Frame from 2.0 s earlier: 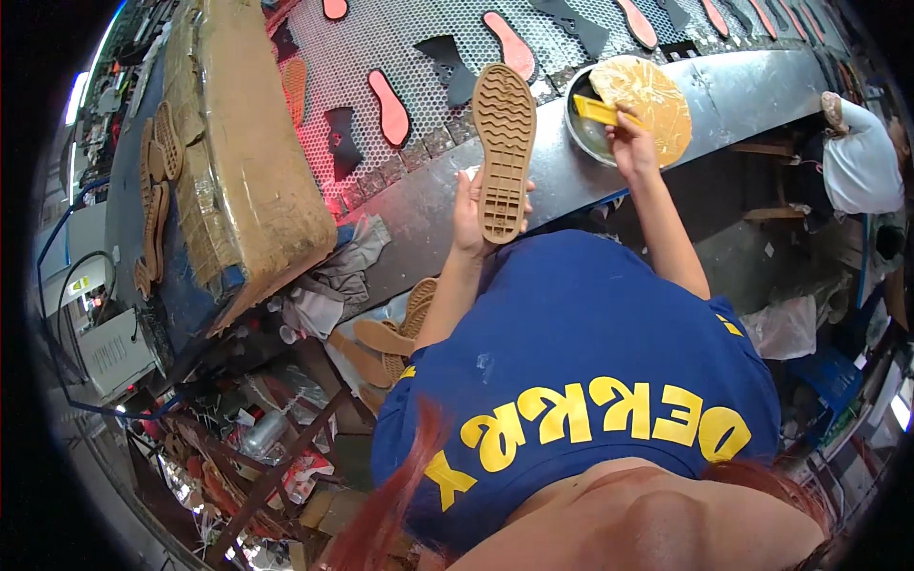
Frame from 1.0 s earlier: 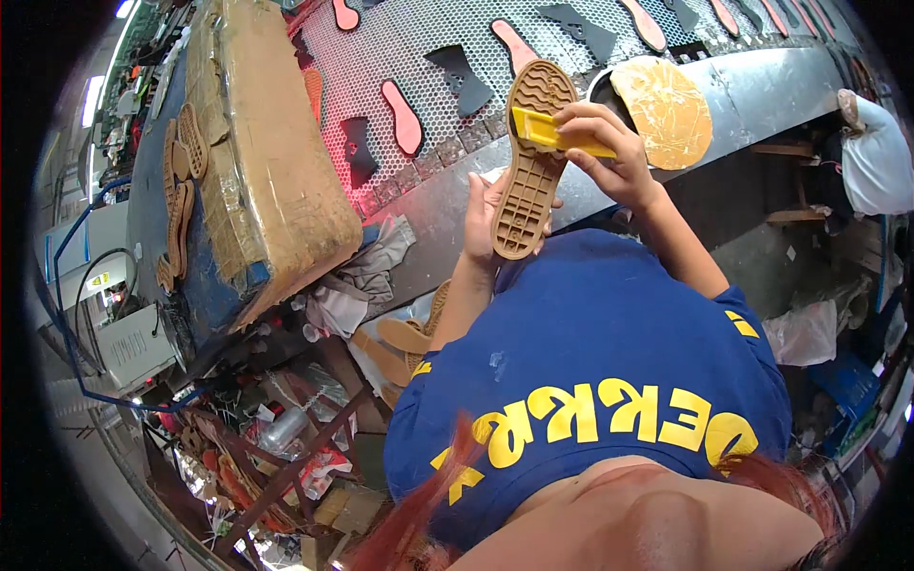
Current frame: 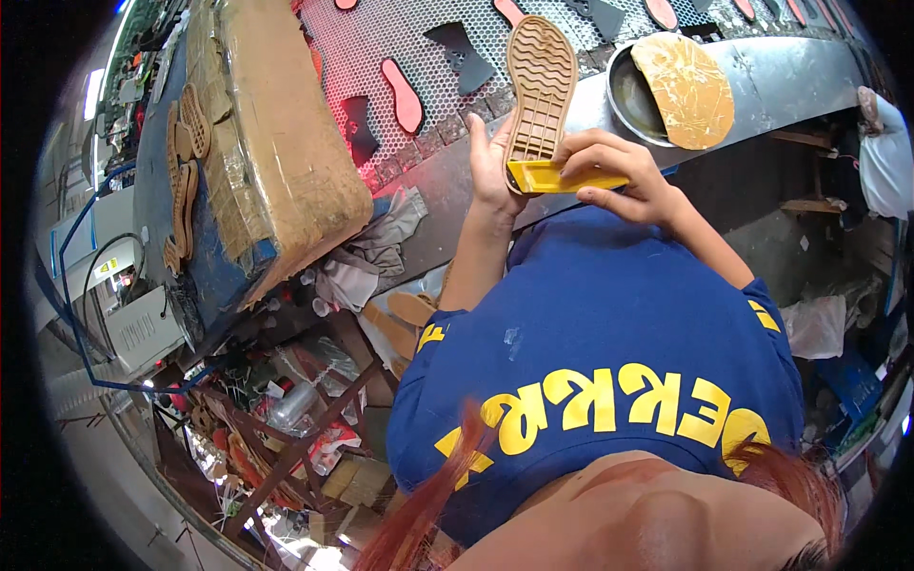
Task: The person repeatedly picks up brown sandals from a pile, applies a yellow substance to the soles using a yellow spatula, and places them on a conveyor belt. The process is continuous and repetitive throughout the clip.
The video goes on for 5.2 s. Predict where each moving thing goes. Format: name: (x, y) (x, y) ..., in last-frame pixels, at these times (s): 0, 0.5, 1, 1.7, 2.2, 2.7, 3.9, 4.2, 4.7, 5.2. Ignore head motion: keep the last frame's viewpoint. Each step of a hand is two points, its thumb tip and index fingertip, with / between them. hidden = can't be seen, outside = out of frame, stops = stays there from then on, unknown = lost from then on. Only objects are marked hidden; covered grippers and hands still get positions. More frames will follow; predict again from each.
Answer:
yellow spatula brush: (563, 177) (582, 155) (650, 101) (617, 94) (567, 113) (538, 127) (520, 189) (580, 102) (523, 148) (501, 129)
brown rubber sole: (538, 106) (566, 115) (475, 140) (478, 143) (494, 153) (502, 144) (543, 142) (503, 136) (491, 147) (494, 137)
left hand: (465, 115)/(537, 100) (485, 113)/(567, 114) (520, 138)/(478, 96) (520, 141)/(463, 98) (536, 139)/(519, 98) (542, 129)/(503, 86) (528, 137)/(544, 98) (489, 128)/(528, 97) (441, 112)/(520, 92) (440, 115)/(512, 96)
right hand: (579, 195)/(572, 176) (624, 152)/(608, 149) (644, 113)/(639, 107) (630, 109)/(631, 95) (572, 140)/(577, 119) (541, 160)/(548, 131) (556, 219)/(555, 195) (585, 120)/(606, 110) (546, 155)/(530, 146) (526, 130)/(508, 116)

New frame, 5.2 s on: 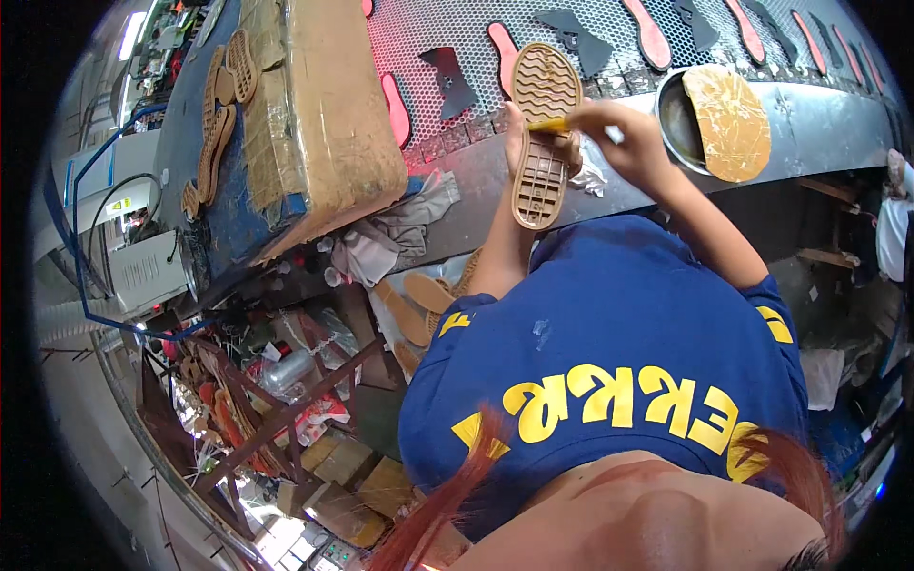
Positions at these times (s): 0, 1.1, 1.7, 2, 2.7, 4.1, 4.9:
yellow spatula brush: (560, 126) (669, 116) (676, 112) (691, 133) (686, 133) (620, 105) (604, 184)
brown rubber sole: (546, 134) (398, 30) stops
brown rubber sole: hidden hidden (446, 220) (527, 140) (553, 129) (590, 126) (573, 112)
left hand: (499, 103)/(571, 97) (488, 253)/(444, 240) (479, 239)/(471, 235) (540, 192)/(529, 155) (529, 151)/(554, 126) (526, 132)/(591, 119) (516, 110)/(572, 97)
right hand: (582, 131)/(570, 115) (679, 115)/(676, 101) (681, 111)/(676, 103) (692, 135)/(690, 126) (692, 131)/(689, 124) (629, 127)/(630, 104) (610, 204)/(614, 181)

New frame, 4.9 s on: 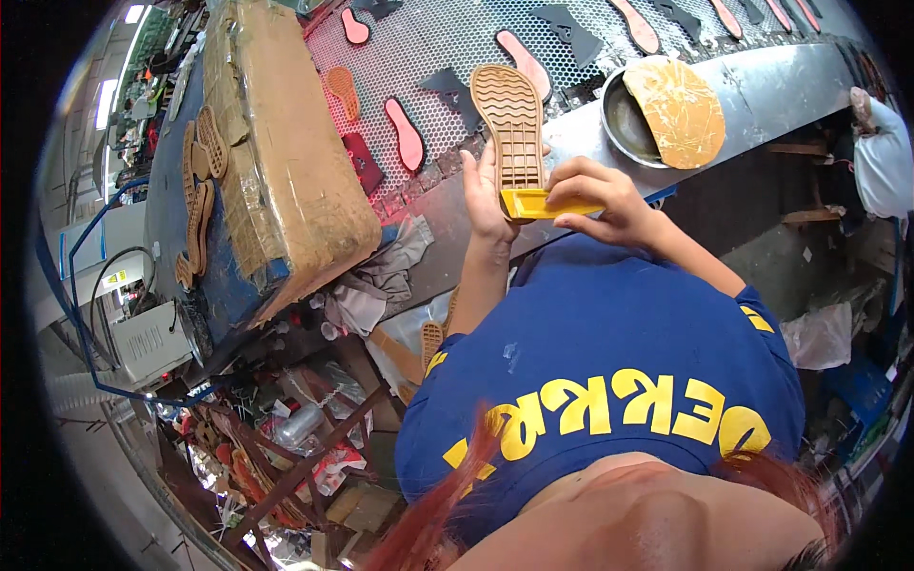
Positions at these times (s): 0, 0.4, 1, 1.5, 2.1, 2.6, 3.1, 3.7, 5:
yellow spatula brush: (548, 204) (544, 198) (555, 195) (646, 104) (633, 131) (622, 114) (556, 155) (536, 169) (568, 133)
brown rubber sole: (514, 140) (513, 144) (547, 147) (546, 126) (487, 170) (485, 174) (510, 180) (511, 170) (517, 150)
left hand: (459, 150)/(512, 125) (450, 151)/(510, 125) (460, 140)/(547, 133) (485, 130)/(545, 115) (530, 168)/(472, 125) (531, 162)/(475, 131) (539, 167)/(501, 121) (508, 150)/(488, 116) (559, 165)/(543, 118)
right hand: (558, 222)/(557, 199) (552, 221)/(552, 195) (579, 203)/(569, 191) (659, 109)/(653, 100) (636, 138)/(629, 132) (645, 123)/(638, 113) (566, 180)/(570, 158) (536, 201)/(549, 173) (580, 149)/(590, 140)

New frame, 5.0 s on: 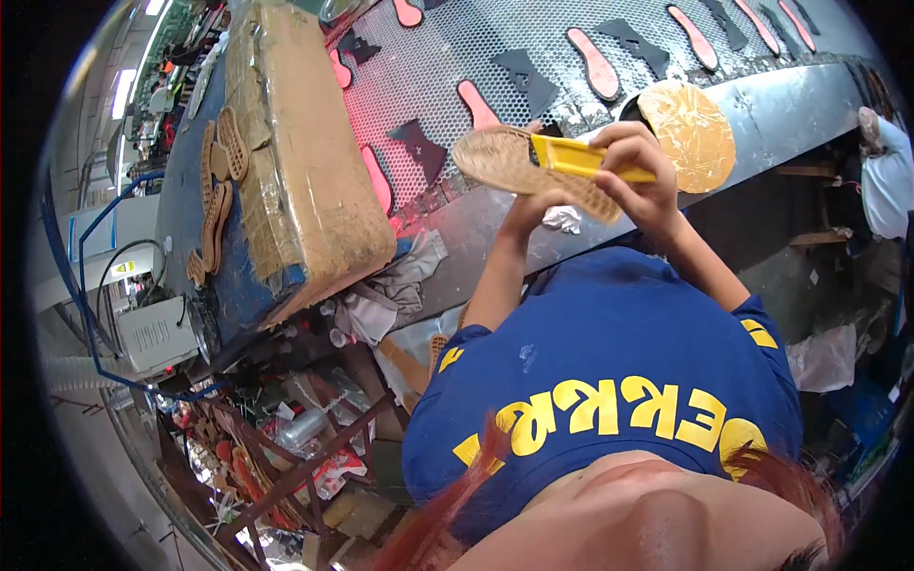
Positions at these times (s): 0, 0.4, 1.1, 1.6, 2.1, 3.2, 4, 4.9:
yellow spatula brush: (586, 158) (560, 137) (542, 157) (627, 123) (664, 137) (659, 151) (654, 136) (583, 111)
brown rubber sole: (534, 170) (534, 182) (516, 185) (412, 109) (367, 116) stops
brown rubber sole: hidden hidden hidden hidden hidden (477, 209) (447, 193) (556, 170)
left hand: (574, 187)/(561, 140) (488, 144)/(563, 139) (480, 153)/(543, 142) (372, 95)/(417, 62) (472, 272)/(432, 268) (465, 257)/(461, 245) (490, 240)/(462, 200) (508, 213)/(553, 189)
right hand: (596, 174)/(606, 167) (580, 158)/(569, 141) (563, 159)/(549, 146) (644, 124)/(640, 110) (675, 136)/(673, 125) (661, 158)/(659, 151) (673, 135)/(666, 129) (587, 142)/(593, 113)

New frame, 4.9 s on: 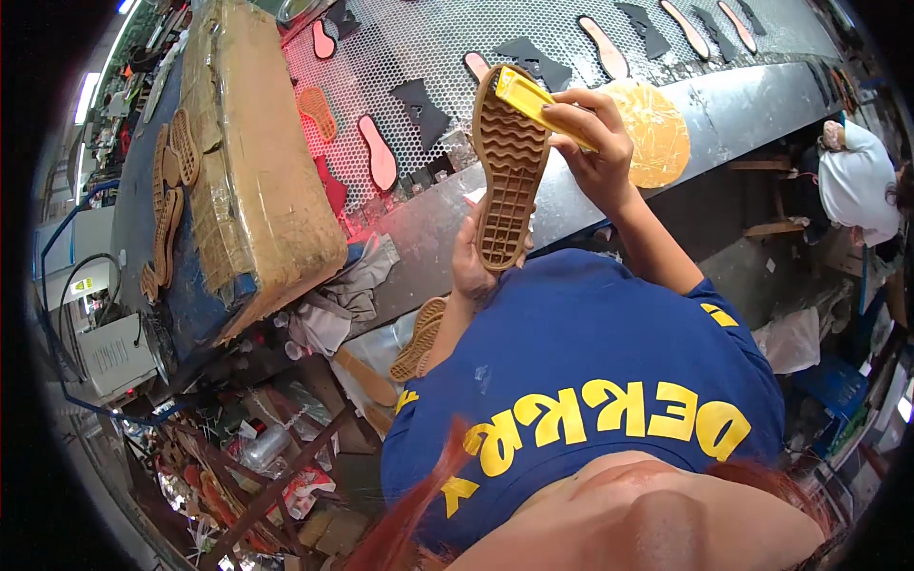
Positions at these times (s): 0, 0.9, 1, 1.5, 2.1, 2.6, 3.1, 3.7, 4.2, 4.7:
yellow spatula brush: (540, 106) (523, 181) (520, 193) (525, 212) (538, 206) (630, 121) (603, 145) (613, 134) (560, 155) (534, 170)
brown rubber sole: (510, 167) (497, 155) (493, 152) (505, 152) (548, 165) (500, 132) (462, 180) (460, 184) (472, 199) (477, 197)
left hand: (461, 213)/(507, 187) (439, 189)/(496, 170) (439, 183)/(493, 162) (427, 170)/(500, 154) (441, 154)/(534, 170) (491, 170)/(501, 137) (499, 191)/(458, 147) (483, 202)/(431, 146) (506, 206)/(469, 150) (521, 189)/(487, 150)
right hand: (544, 137)/(550, 108) (536, 209)/(534, 181) (531, 222)/(530, 194) (543, 232)/(538, 209) (569, 208)/(552, 202) (650, 131)/(640, 122) (602, 153)/(600, 145) (642, 149)/(630, 134) (563, 183)/(572, 161) (535, 206)/(545, 175)

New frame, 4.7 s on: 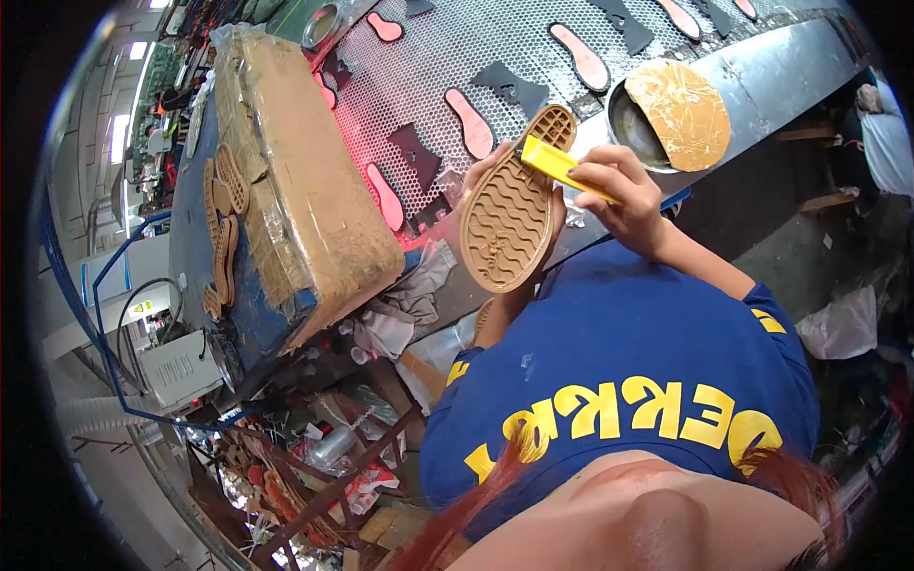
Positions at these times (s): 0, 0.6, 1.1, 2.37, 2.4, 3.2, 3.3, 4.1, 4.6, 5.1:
yellow spatula brush: (566, 170) (527, 207) (528, 219) (545, 141) (543, 166) (571, 118) (610, 120) (640, 124) (599, 127) (634, 136)
brown rubber sole: (516, 201) (526, 188) (538, 182) (514, 184) (514, 185) (520, 186) (525, 177) (367, 133) stops
brown rubber sole: hidden hidden hidden hidden hidden hidden hidden hidden (500, 394) (414, 316)
left hand: (558, 189)/(519, 155) (534, 185)/(517, 154) (547, 181)/(537, 148) (467, 150)/(531, 130) (467, 150)/(529, 130) (472, 161)/(534, 137) (478, 166)/(527, 142) (469, 323)/(435, 329) (480, 370)/(476, 395) (392, 290)/(373, 318)
right hand: (571, 206)/(577, 174) (551, 258)/(547, 211) (561, 254)/(552, 226) (555, 153)/(539, 145) (551, 169)/(536, 164) (577, 120)/(570, 107) (616, 121)/(612, 108) (646, 119)/(642, 106) (601, 122)/(592, 114) (636, 129)/(630, 120)

